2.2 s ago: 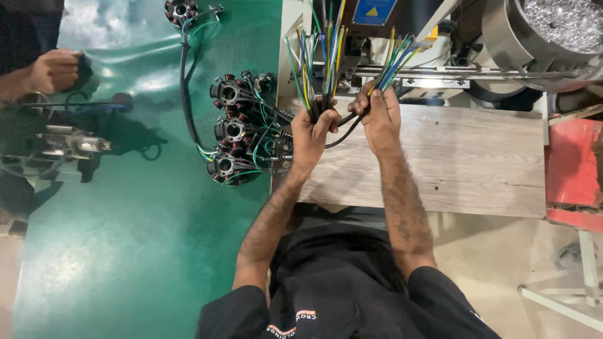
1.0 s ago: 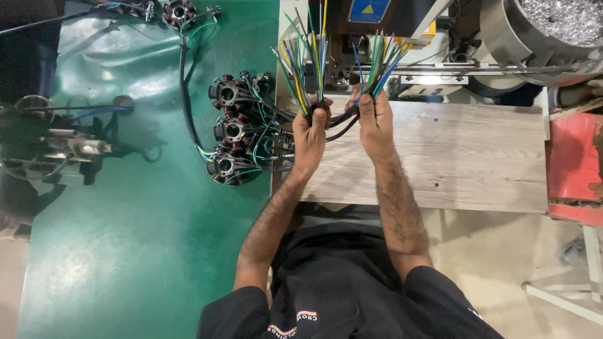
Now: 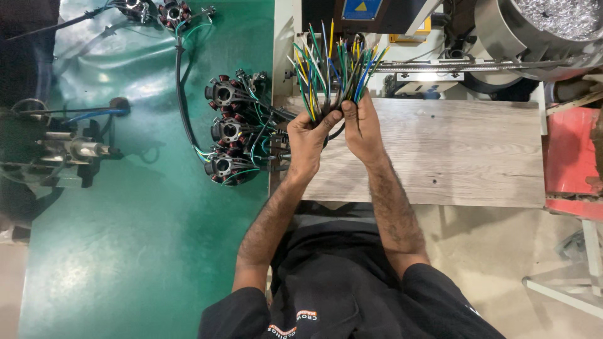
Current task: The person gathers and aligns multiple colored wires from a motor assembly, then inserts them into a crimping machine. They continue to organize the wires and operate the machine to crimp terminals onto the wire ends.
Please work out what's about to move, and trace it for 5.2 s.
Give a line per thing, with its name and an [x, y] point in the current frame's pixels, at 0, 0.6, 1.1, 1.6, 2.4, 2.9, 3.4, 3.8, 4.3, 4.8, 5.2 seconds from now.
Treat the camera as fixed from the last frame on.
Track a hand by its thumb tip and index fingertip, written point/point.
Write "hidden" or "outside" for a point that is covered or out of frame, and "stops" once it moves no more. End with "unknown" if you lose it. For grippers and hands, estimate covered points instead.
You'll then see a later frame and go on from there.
bundle of colored wires in black sleeves: [336, 92] [335, 93] [333, 93] [333, 90] [339, 97] [342, 98] [339, 105] [337, 104] [352, 105] [354, 92] [363, 93]
left hand: [337, 116]/[335, 105] [337, 118]/[334, 109] [334, 120]/[333, 111] [324, 116]/[325, 106] [333, 129]/[326, 124] [334, 131]/[328, 122] [318, 121]/[322, 111] [329, 130]/[326, 118] [330, 120]/[333, 121] [329, 110]/[335, 99] [347, 114]/[349, 105]
right hand: [347, 101]/[341, 90] [350, 103]/[339, 90] [345, 104]/[334, 98] [344, 103]/[335, 102] [350, 100]/[337, 99] [348, 108]/[336, 109] [344, 113]/[336, 116] [336, 112]/[331, 108] [352, 115]/[343, 115] [351, 98]/[343, 96] [360, 97]/[350, 94]

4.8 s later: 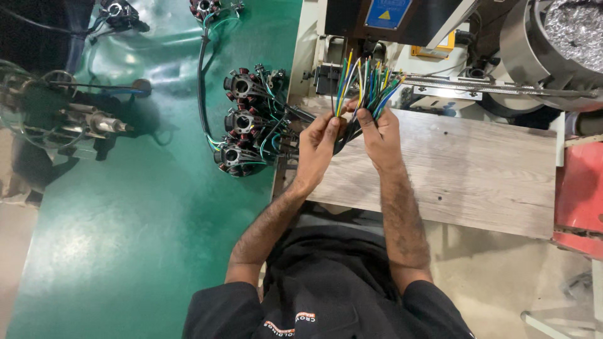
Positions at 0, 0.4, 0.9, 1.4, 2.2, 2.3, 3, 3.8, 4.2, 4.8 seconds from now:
bundle of colored wires in black sleeves: [364, 105] [373, 107] [395, 107] [397, 110] [392, 134] [392, 137] [385, 132] [372, 126] [371, 128] [370, 121]
left hand: [337, 120]/[345, 110] [355, 126]/[358, 118] [375, 124]/[353, 95] [421, 120]/[423, 105] [420, 103]/[431, 84] [419, 104]/[428, 78] [403, 128]/[402, 132] [387, 112]/[393, 119] [390, 123]/[391, 129] [378, 116]/[383, 122]
right hand: [360, 111]/[353, 108] [368, 111]/[359, 107] [385, 110]/[379, 110] [392, 122]/[390, 109] [381, 144]/[373, 141] [381, 145]/[373, 142] [382, 133]/[373, 123] [395, 129]/[393, 127] [369, 109]/[358, 112] [374, 92]/[354, 105]

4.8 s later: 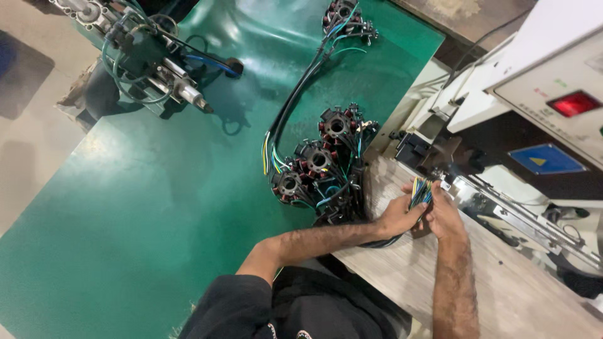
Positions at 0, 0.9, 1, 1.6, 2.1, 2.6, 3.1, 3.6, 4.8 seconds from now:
bundle of colored wires in black sleeves: [419, 200] [421, 209] [419, 200] [410, 189] [409, 189] [407, 190] stops
right hand: [439, 176]/[412, 176] [420, 188]/[406, 191] [424, 187]/[411, 188] [429, 181]/[421, 180] [430, 181]/[422, 180] [428, 183]/[421, 182] [429, 182]/[423, 182] [421, 182]/[416, 182] [425, 185]/[420, 183]

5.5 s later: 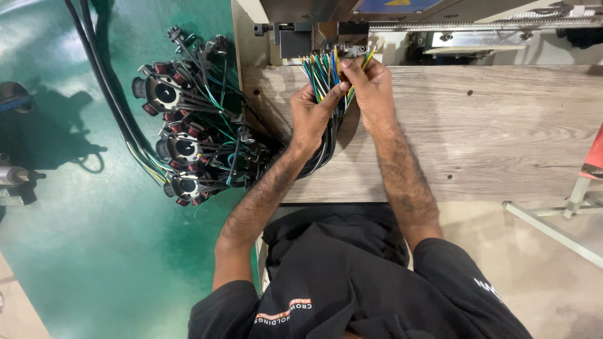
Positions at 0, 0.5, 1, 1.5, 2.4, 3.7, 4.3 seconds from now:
right hand: [348, 61]/[349, 72] [345, 61]/[340, 62] [345, 61]/[339, 60] [344, 62]/[343, 64] [346, 60]/[343, 61] [343, 60]/[341, 65] [344, 60]/[343, 70]

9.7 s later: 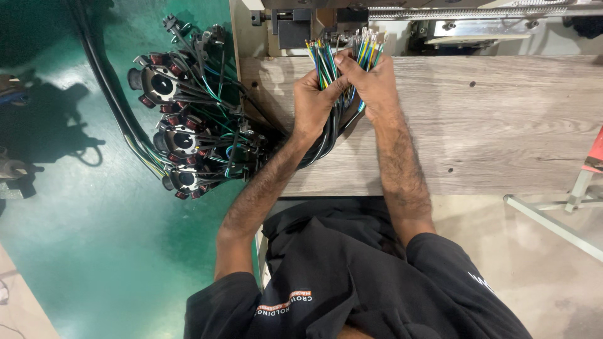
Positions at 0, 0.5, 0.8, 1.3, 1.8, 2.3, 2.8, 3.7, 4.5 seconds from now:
left hand: [346, 80]/[345, 66] [335, 72]/[338, 68] [330, 70]/[335, 59] [336, 72]/[336, 64] [332, 68]/[335, 61] [337, 76]/[339, 65] [333, 73]/[335, 69] [333, 70]/[335, 63] [335, 68]/[336, 61]

